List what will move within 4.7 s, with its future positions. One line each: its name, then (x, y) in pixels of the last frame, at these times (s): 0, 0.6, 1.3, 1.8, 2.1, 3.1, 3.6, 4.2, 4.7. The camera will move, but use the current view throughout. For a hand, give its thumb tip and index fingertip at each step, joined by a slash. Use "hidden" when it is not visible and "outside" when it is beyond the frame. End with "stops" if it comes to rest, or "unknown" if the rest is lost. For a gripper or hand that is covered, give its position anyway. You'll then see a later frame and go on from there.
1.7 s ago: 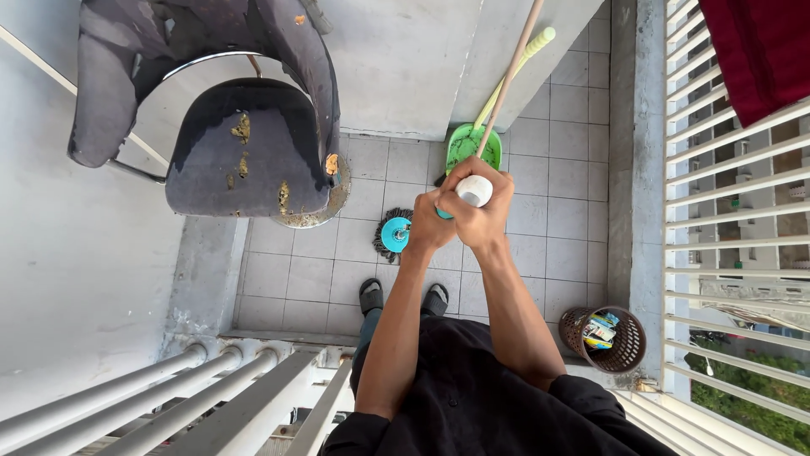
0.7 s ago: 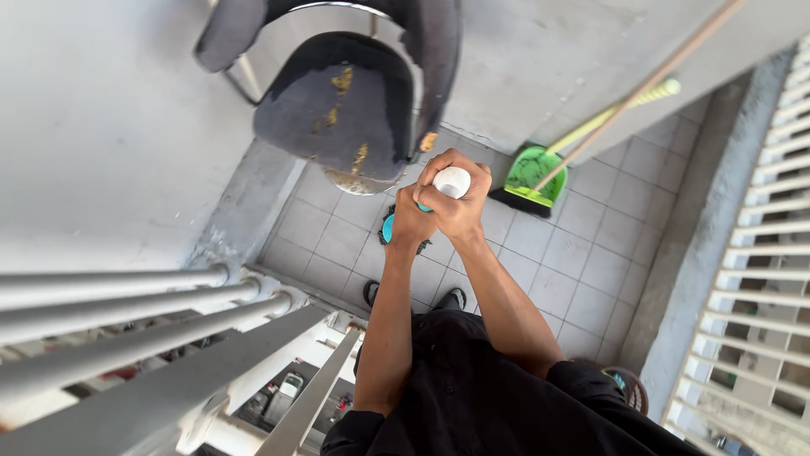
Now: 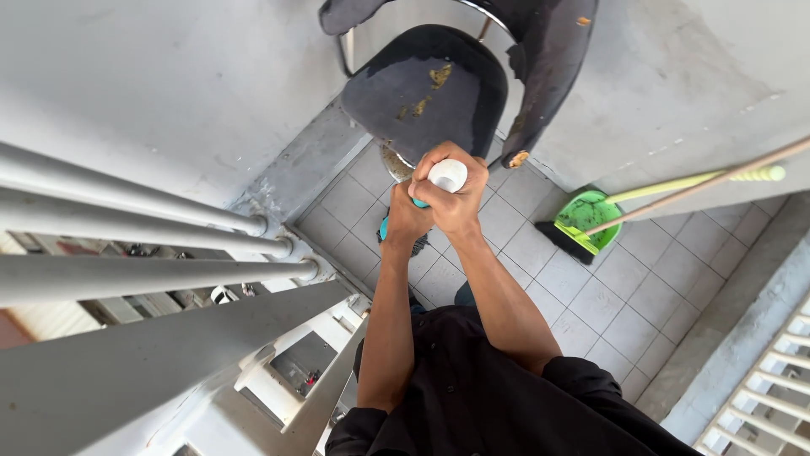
spin mop with turquoise head and white-tipped handle: (447, 176) (454, 164) (483, 168) (461, 194) (449, 212) (438, 208) (451, 191) (446, 196) (441, 201)
left hand: (444, 195)/(435, 188) (454, 183)/(439, 179) (483, 174)/(467, 172) (458, 198)/(444, 197) (445, 219)/(428, 217) (436, 218)/(421, 216) (455, 197)/(439, 191) (450, 194)/(436, 190) (440, 211)/(424, 207)
right hand: (419, 182)/(423, 175) (435, 178)/(439, 175) (481, 188)/(487, 185) (458, 223)/(464, 219) (442, 244)/(448, 241) (428, 237)/(435, 236) (440, 219)/(449, 214) (428, 226)/(438, 219) (426, 231)/(428, 226)

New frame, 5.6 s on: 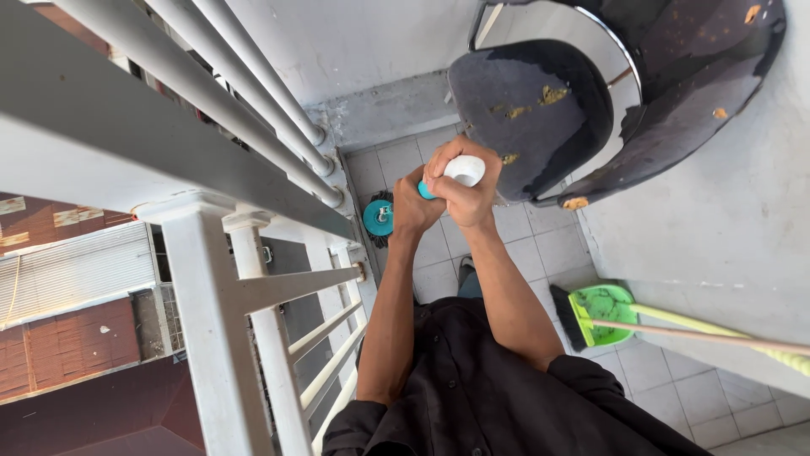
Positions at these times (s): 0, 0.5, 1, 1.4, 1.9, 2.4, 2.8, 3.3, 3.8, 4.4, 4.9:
spin mop with turquoise head and white-tipped handle: (463, 171) (497, 142) (518, 131) (501, 130) (488, 140) (481, 140) (483, 139) (483, 140) (480, 139) (472, 140) (470, 135)
left hand: (452, 187)/(441, 174) (480, 163)/(473, 156) (519, 142)/(505, 130) (506, 142)/(493, 132) (482, 153)/(471, 150) (466, 161)/(453, 155) (463, 162)/(452, 156) (475, 155)/(465, 148) (490, 148)/(477, 141) (473, 155)/(463, 153) (463, 154)/(451, 151)
right hand: (438, 178)/(440, 174) (480, 146)/(485, 147) (506, 136)/(512, 135) (490, 131)/(495, 130) (472, 142)/(473, 139) (462, 148)/(463, 141) (464, 144)/(465, 139) (467, 134)/(470, 135) (466, 131)/(470, 134) (458, 139)/(457, 136) (451, 135)/(450, 133)

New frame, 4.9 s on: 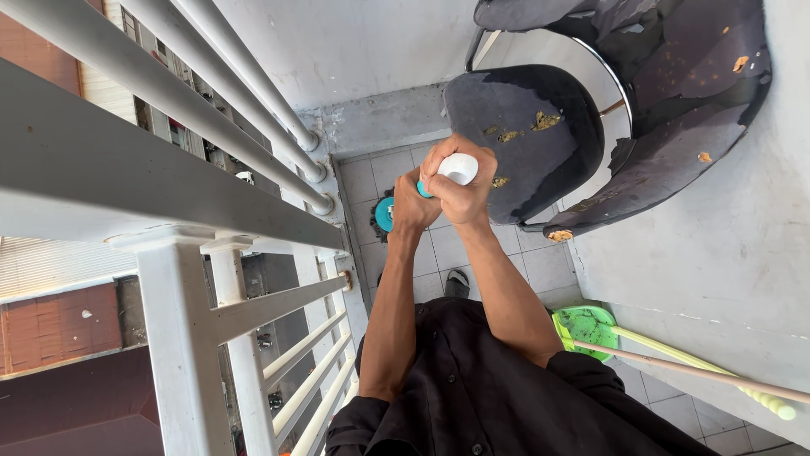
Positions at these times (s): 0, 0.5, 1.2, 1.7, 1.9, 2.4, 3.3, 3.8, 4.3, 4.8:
spin mop with turquoise head and white-tipped handle: (457, 170) (464, 168) (496, 162) (505, 165) (505, 162) (479, 146) (435, 123) (432, 117) (454, 113) (476, 98)
left hand: (450, 184)/(439, 179) (450, 186)/(439, 179) (480, 176)/(471, 170) (499, 169)/(489, 161) (498, 165)/(488, 159) (472, 156)/(461, 152) (424, 140)/(413, 133) (425, 129)/(414, 126) (448, 126)/(435, 124) (473, 112)/(461, 109)
right hand: (436, 175)/(435, 174) (444, 176)/(445, 173) (481, 163)/(486, 167) (500, 168)/(505, 168) (499, 162)/(502, 162) (466, 143)/(465, 141) (414, 119)/(412, 111) (410, 110)/(409, 107) (433, 103)/(430, 101) (457, 82)/(458, 80)

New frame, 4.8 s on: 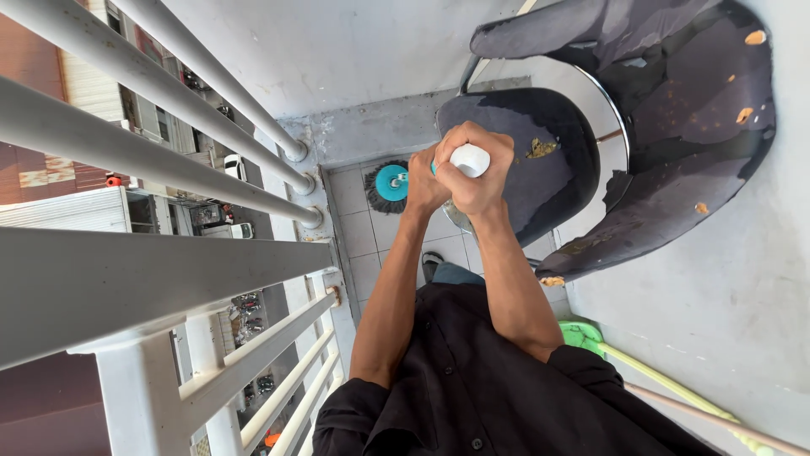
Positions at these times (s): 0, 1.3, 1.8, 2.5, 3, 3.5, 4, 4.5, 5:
spin mop with turquoise head and white-tipped handle: (468, 161) (445, 161) (414, 199) (421, 297) (434, 357) (413, 364) (435, 316) (453, 287) (471, 310)
left hand: (465, 164)/(452, 159) (442, 162)/(431, 156) (415, 192)/(401, 185) (418, 276)/(405, 273) (427, 329)/(412, 328) (416, 344)/(397, 342) (435, 307)/(414, 306) (454, 279)/(435, 275) (461, 294)/(444, 293)
right hand: (448, 160)/(448, 159) (432, 173)/(429, 168) (402, 224)/(402, 221) (421, 353)/(420, 350) (441, 424)/(439, 420) (430, 432)/(426, 431) (447, 379)/(453, 376) (469, 341)/(475, 340) (494, 364)/(496, 362)

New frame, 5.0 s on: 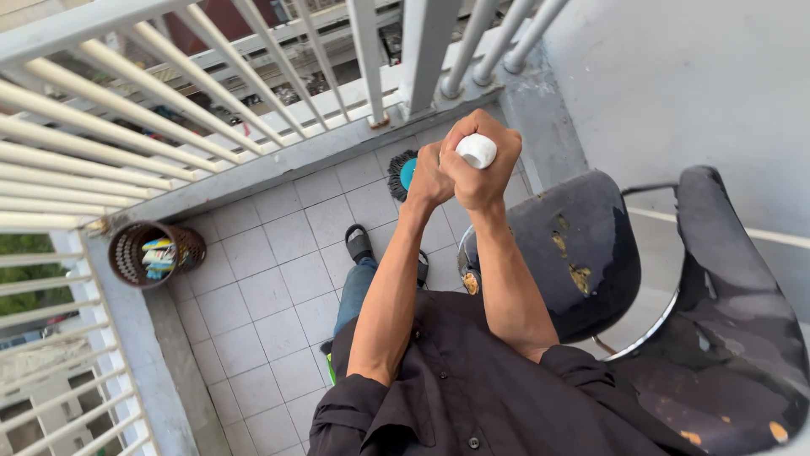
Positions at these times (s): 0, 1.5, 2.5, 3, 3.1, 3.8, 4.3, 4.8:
spin mop with turquoise head and white-tipped handle: (476, 151) (350, 153) (370, 141) (344, 134) (338, 130) (253, 138) (260, 149) (327, 172)
left hand: (470, 162)/(465, 150) (349, 165)/(341, 155) (400, 147)/(381, 119) (371, 139)/(360, 117) (365, 136)/(353, 116) (281, 151)/(272, 139) (279, 164)/(272, 160) (332, 180)/(326, 165)
right hand: (453, 147)/(455, 149) (313, 163)/(312, 162) (334, 144)/(339, 144) (305, 139)/(306, 137) (297, 135)/(296, 133) (199, 155)/(197, 149) (210, 166)/(207, 165) (286, 185)/(286, 186)

